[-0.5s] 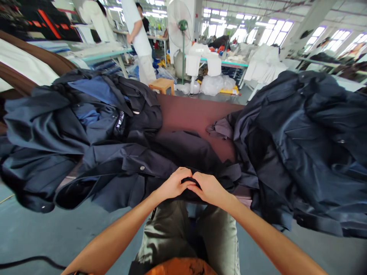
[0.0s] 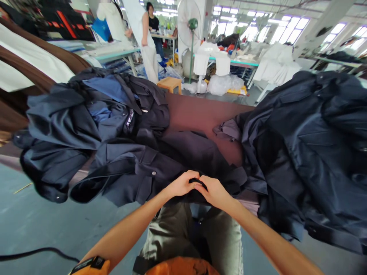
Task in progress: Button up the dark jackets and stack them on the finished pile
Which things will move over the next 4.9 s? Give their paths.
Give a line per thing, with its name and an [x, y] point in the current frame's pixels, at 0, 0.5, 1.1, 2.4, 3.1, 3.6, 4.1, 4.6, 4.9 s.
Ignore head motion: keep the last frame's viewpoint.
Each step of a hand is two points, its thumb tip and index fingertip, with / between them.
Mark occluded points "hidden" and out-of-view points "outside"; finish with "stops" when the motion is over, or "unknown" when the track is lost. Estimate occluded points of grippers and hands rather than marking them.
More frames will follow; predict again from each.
dark navy jacket with snap buttons: [169, 164] [170, 164] [169, 166] [158, 161] [162, 161] stops
left hand: [201, 183]/[197, 185] [185, 180]/[190, 181] [178, 186]/[177, 189] [173, 178]/[176, 176] [179, 182]/[179, 179] [176, 182]/[172, 183] [176, 185]/[177, 182] [176, 185]/[177, 185] [177, 185]/[179, 186]
right hand: [197, 186]/[197, 186] [206, 169]/[212, 174] [187, 179]/[185, 173] [186, 161]/[186, 163] [184, 163]/[183, 164] [179, 177]/[178, 183] [172, 189]/[174, 189] [173, 189]/[175, 188] [174, 188]/[177, 187]

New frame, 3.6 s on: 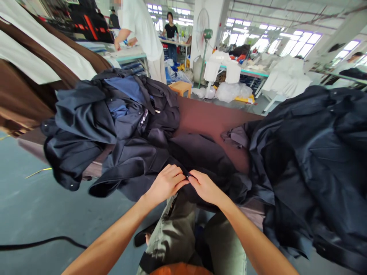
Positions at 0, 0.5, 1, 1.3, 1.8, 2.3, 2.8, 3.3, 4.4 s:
dark navy jacket with snap buttons: [175, 160] [173, 161] [171, 162] [172, 163] [175, 163] [174, 164] [174, 167] [174, 171] [169, 169]
left hand: [187, 181]/[182, 183] [186, 185]/[187, 182] [186, 185]/[186, 185] [186, 185]/[187, 186] [188, 185]/[188, 187] [177, 182]/[180, 181] [159, 164]/[166, 155] [140, 133]/[142, 136] [155, 181]/[159, 179]
right hand: [189, 177]/[189, 183] [182, 188]/[184, 188] [182, 188]/[184, 188] [183, 188]/[185, 187] [185, 187]/[187, 188] [199, 175]/[204, 179] [180, 167]/[182, 161] [166, 154]/[170, 160] [159, 163]/[164, 170]

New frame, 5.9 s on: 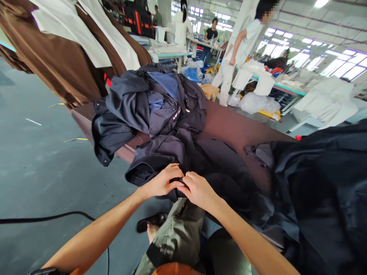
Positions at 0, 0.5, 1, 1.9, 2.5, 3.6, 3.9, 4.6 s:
dark navy jacket with snap buttons: [198, 167] [198, 166] [196, 165] [197, 164] [200, 163] [200, 164] [201, 165] [205, 173]
left hand: [182, 186]/[181, 183] [187, 186]/[185, 184] [191, 177]/[188, 180] [196, 184]/[190, 183] [198, 178]/[195, 179] [178, 198]/[189, 189] [187, 199]/[183, 200] [184, 191]/[186, 188]
right hand: [178, 186]/[183, 188] [183, 185]/[187, 189] [184, 182]/[186, 181] [192, 177]/[195, 184] [194, 176]/[196, 181] [200, 180]/[193, 172] [199, 170]/[199, 172] [210, 159]/[211, 166]

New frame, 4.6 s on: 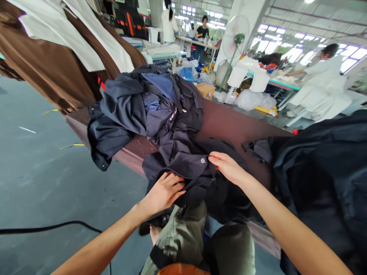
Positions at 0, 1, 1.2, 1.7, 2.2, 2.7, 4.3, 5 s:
dark navy jacket with snap buttons: [204, 172] [203, 173] [202, 175] [197, 169] [197, 169] [196, 167] [209, 169] [212, 170]
left hand: [184, 191]/[185, 188] [182, 180]/[179, 183] [172, 182]/[173, 182] [168, 175]/[168, 174] [171, 183]/[176, 166] [172, 180]/[170, 186] [171, 142]/[176, 135] [219, 192]/[230, 183]
right hand: [208, 157]/[209, 164] [199, 154]/[196, 161] [188, 157]/[187, 165] [172, 171]/[168, 175] [165, 190]/[174, 185] [170, 185]/[175, 185] [248, 198]/[246, 192] [297, 198]/[294, 188]

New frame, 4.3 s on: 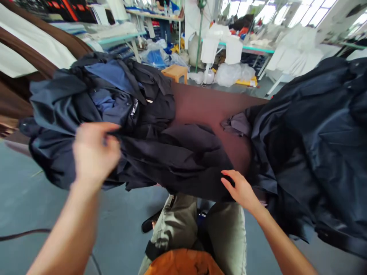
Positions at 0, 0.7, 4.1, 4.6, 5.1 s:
dark navy jacket with snap buttons: [175, 160] [179, 160] hidden [183, 160] [182, 161]
left hand: [118, 143]/[124, 133] [192, 180]/[201, 168] unknown
right hand: [224, 177]/[222, 172] [265, 166]/[262, 156] unknown

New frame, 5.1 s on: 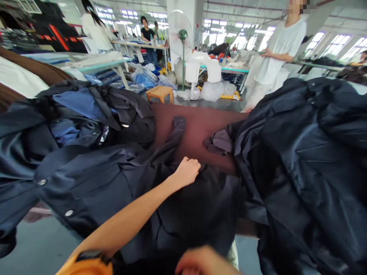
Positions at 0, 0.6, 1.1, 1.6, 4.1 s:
dark navy jacket with snap buttons: [155, 199] [145, 216] [147, 259] outside [165, 239]
left hand: [199, 175]/[199, 173] [163, 244]/[174, 224] outside/[185, 253] outside [109, 237]/[109, 226]
right hand: [205, 235]/[198, 244] [190, 248]/[190, 234] [232, 221]/[215, 226] [213, 242]/[205, 222] unknown

